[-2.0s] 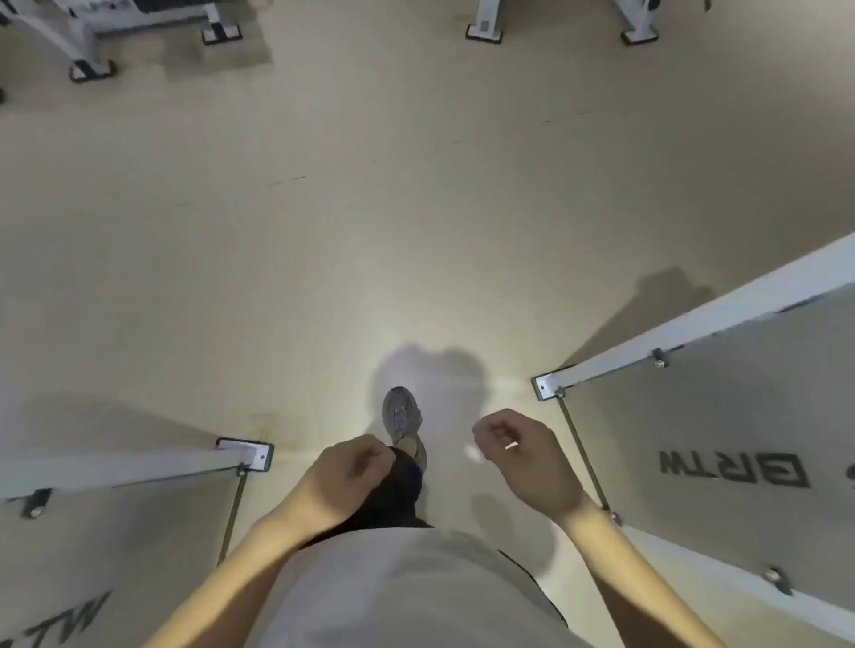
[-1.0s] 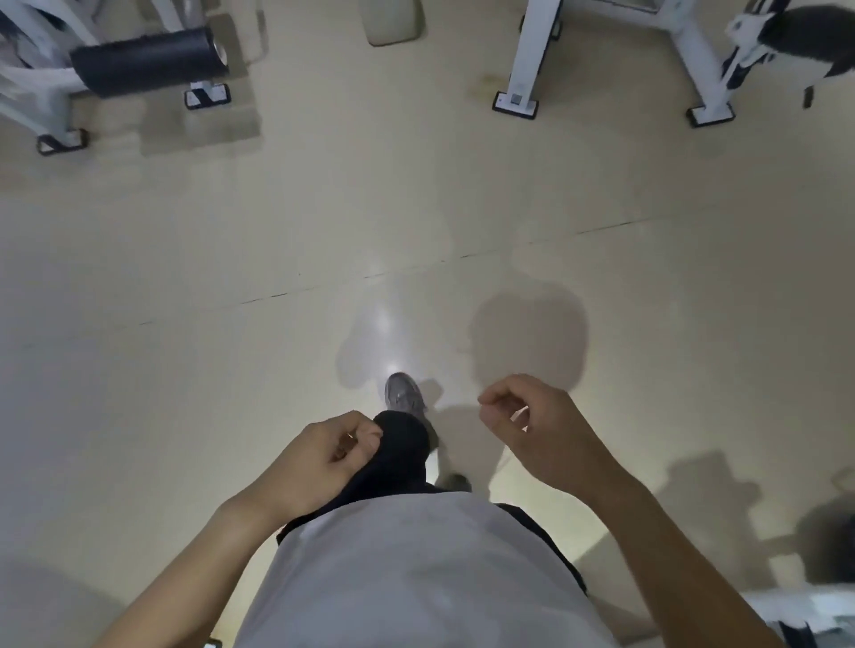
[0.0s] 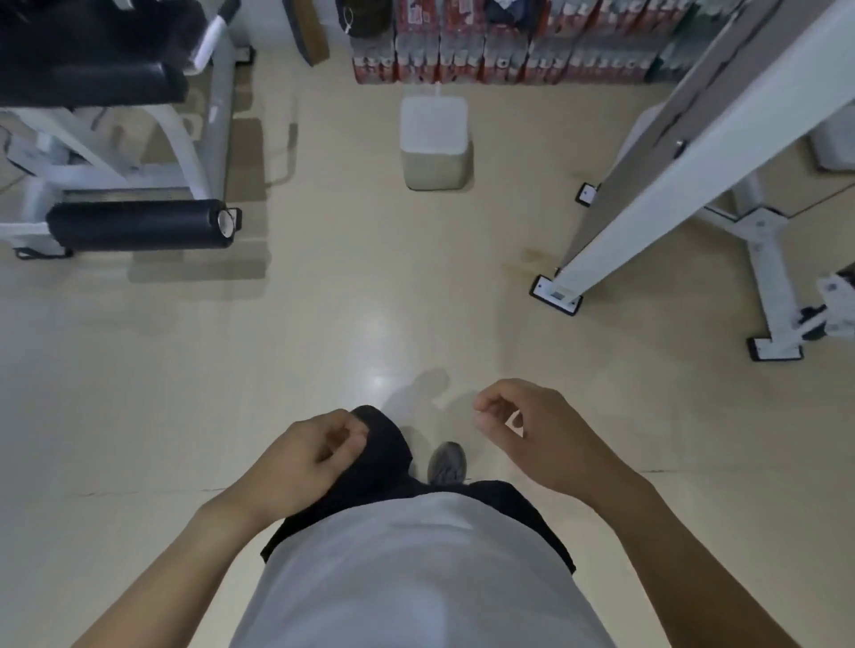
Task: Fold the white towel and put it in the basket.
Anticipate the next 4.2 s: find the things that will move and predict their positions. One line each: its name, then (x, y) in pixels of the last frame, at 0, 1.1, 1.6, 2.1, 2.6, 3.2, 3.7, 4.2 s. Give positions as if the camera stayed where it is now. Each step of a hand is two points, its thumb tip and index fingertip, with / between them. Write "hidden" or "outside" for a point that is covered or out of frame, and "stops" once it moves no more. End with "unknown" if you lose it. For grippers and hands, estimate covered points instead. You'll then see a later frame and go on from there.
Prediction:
left hand: (361, 437)/(365, 443) outside outside outside outside outside outside outside
right hand: (479, 418)/(475, 417) outside outside outside outside outside outside outside

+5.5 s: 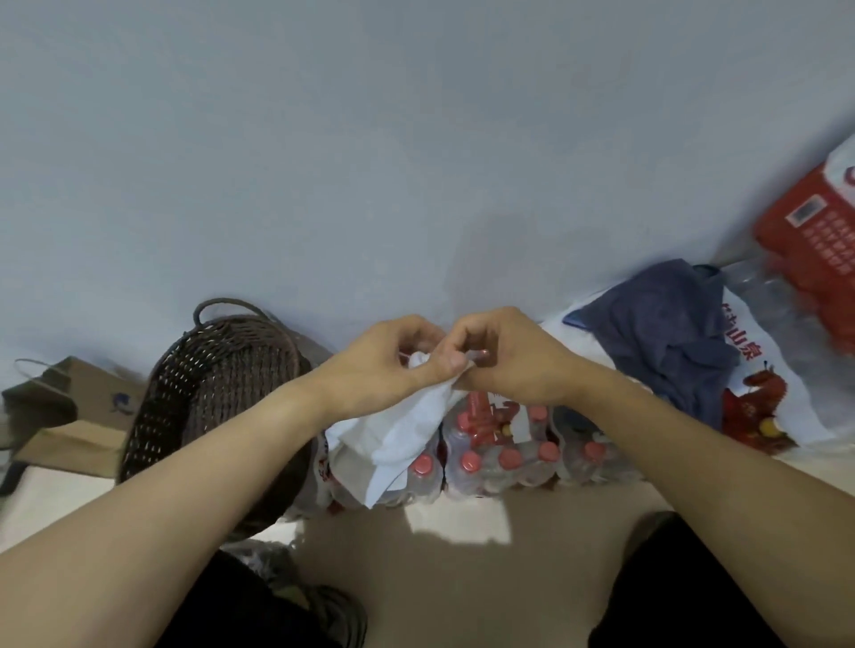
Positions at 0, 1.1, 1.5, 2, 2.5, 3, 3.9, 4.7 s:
white towel: (387, 434) (456, 394) (450, 413) (455, 390) (502, 371) (509, 387) (475, 387) (443, 379)
left hand: (466, 354)/(454, 350) (406, 308)/(423, 319) (467, 339)/(463, 358) (428, 294)/(434, 295) (482, 334)/(475, 335) (396, 446)/(390, 411) (465, 333)/(469, 328) (443, 303)/(446, 279)
right hand: (446, 377)/(446, 368) (503, 331)/(500, 332) (489, 353)/(490, 338) (496, 361)/(507, 363) (554, 252)/(563, 277) (584, 283)/(600, 281) (462, 352)/(450, 331) (423, 368)/(451, 320)

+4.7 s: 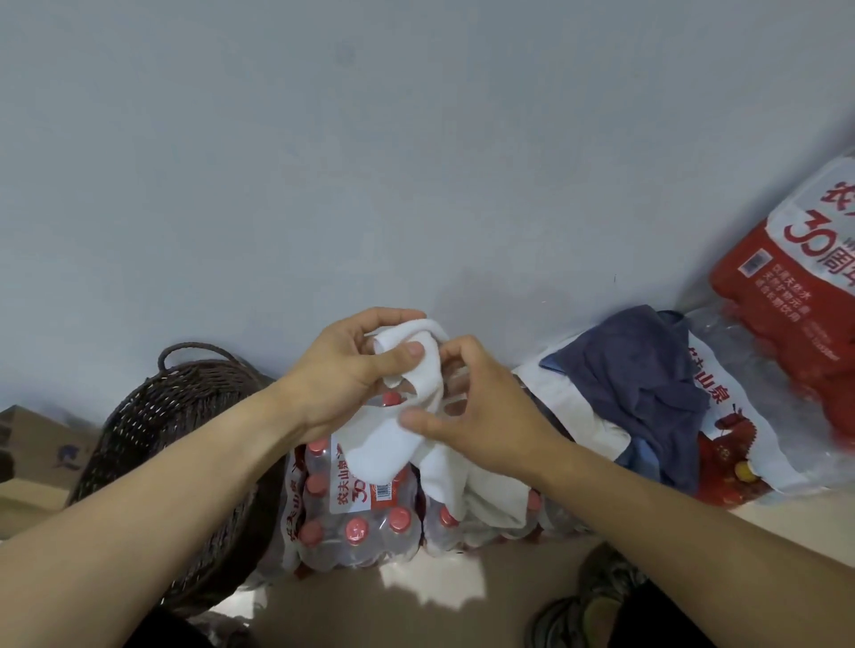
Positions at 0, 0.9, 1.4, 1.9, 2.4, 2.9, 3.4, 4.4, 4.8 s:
white towel: (421, 428) (444, 426) (448, 461) (435, 500) (402, 530) (400, 499) (404, 471) (404, 460) (407, 472)
left hand: (420, 350)/(423, 325) (405, 314)/(423, 353) (436, 399)/(419, 408) (405, 507)/(391, 474) (370, 528)/(356, 515) (346, 452)/(339, 436) (344, 417)/(329, 420) (350, 486)/(330, 480) (349, 532)/(331, 556)
right hand: (400, 417)/(428, 366) (463, 420)/(457, 397) (501, 398)/(512, 406) (458, 506)/(459, 476) (453, 531)/(456, 520) (453, 462)/(465, 442) (473, 390)/(478, 401) (468, 377)/(487, 391) (463, 521)/(479, 523)

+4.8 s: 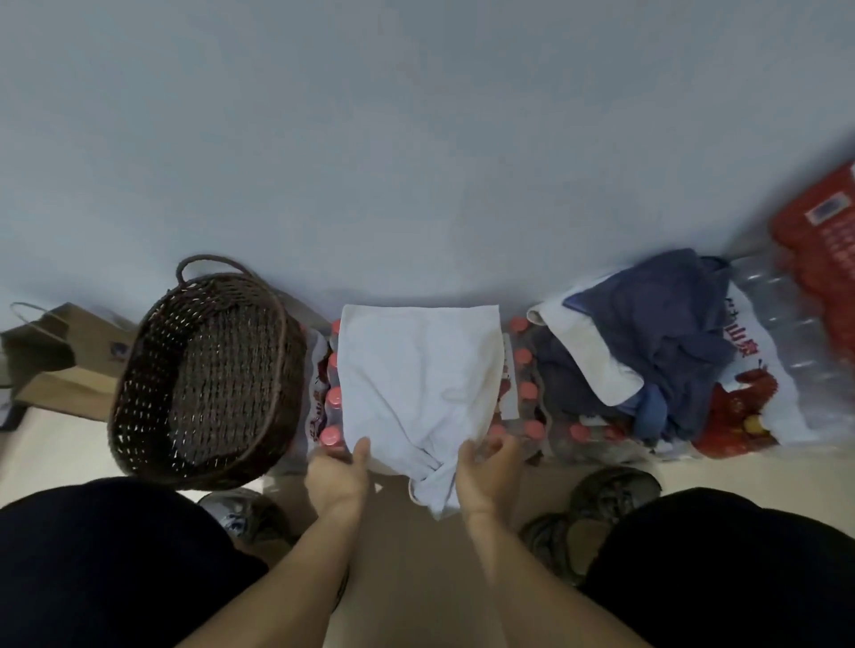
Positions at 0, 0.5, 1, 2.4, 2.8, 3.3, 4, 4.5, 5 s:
left hand: (364, 440)/(347, 458) (332, 423)/(333, 444) (345, 414)/(344, 432) (408, 445)/(390, 454) (429, 417)/(407, 420) (429, 424)/(407, 433) (445, 416)/(461, 351) (424, 362)/(421, 334) (422, 355)/(407, 360)
right hand: (468, 441)/(483, 445) (487, 435)/(490, 451) (523, 418)/(527, 430) (415, 454)/(418, 440) (410, 425)/(417, 403) (429, 373)/(438, 371) (439, 351)/(455, 357) (412, 390)/(431, 364) (424, 369)/(421, 378)

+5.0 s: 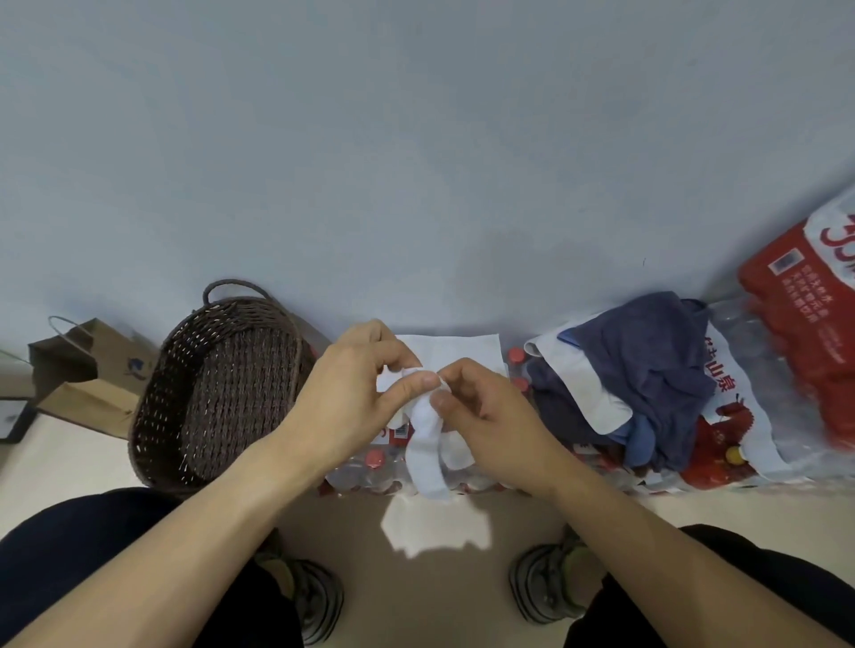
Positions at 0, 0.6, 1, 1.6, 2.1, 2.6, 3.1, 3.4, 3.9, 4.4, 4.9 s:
white towel: (430, 404) (439, 419) (464, 431) (441, 416) (432, 407) (429, 413) (430, 413) (430, 410) (432, 412) (430, 414) (437, 413)
left hand: (437, 373)/(422, 378) (410, 340)/(393, 363) (386, 359)/(368, 375) (343, 364)/(341, 371) (345, 326)/(345, 339) (354, 331)/(355, 334) (371, 333)/(367, 337) (366, 329)/(350, 341) (364, 337)/(353, 352) (369, 378)/(363, 377) (356, 473)/(336, 474)
right hand: (436, 387)/(433, 395) (460, 490)/(463, 464) (579, 466)/(580, 461) (531, 368)/(525, 376) (507, 336)/(505, 339) (485, 337)/(498, 342) (483, 342)/(498, 351) (483, 339)/(490, 343) (507, 341)/(511, 338) (476, 347)/(480, 336) (379, 345)/(386, 337)

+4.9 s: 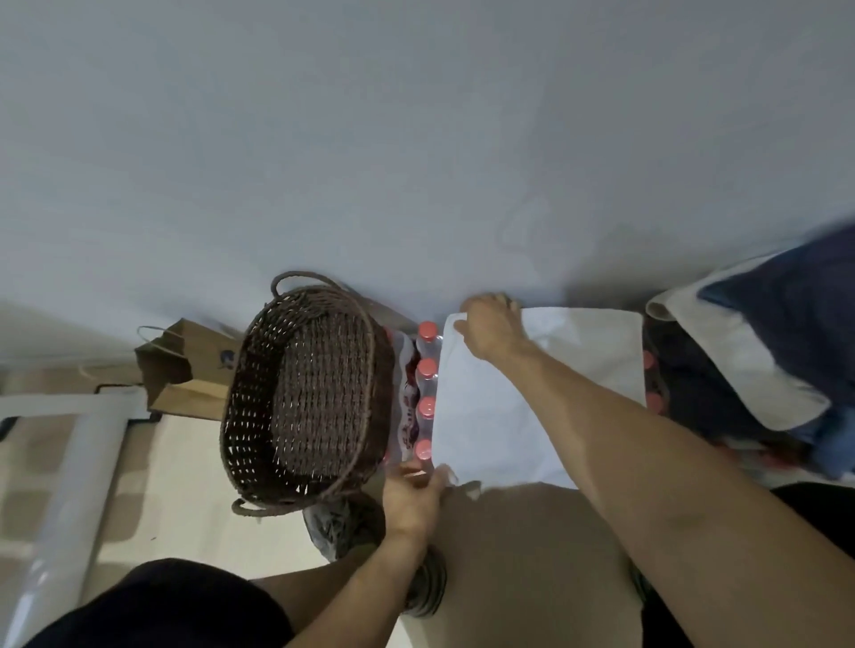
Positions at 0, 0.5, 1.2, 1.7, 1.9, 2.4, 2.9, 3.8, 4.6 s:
white towel: (534, 398) (525, 406) (521, 410) (519, 402) (519, 402) (517, 402) (520, 412) (521, 407) (517, 403)
left hand: (447, 470)/(426, 470) (431, 480)/(439, 484) (433, 496)/(426, 501) (437, 496)/(422, 498) (478, 447)/(471, 446) (571, 375)/(583, 341) (589, 379)/(599, 337) (447, 469)/(437, 464) (448, 477)/(430, 487)
right hand: (459, 321)/(466, 309) (457, 323)/(456, 301) (440, 316)/(438, 311) (451, 327)/(459, 308) (521, 360)/(530, 348) (607, 464)/(640, 454) (604, 504)/(627, 511) (597, 510)/(609, 511) (608, 489)/(614, 477)

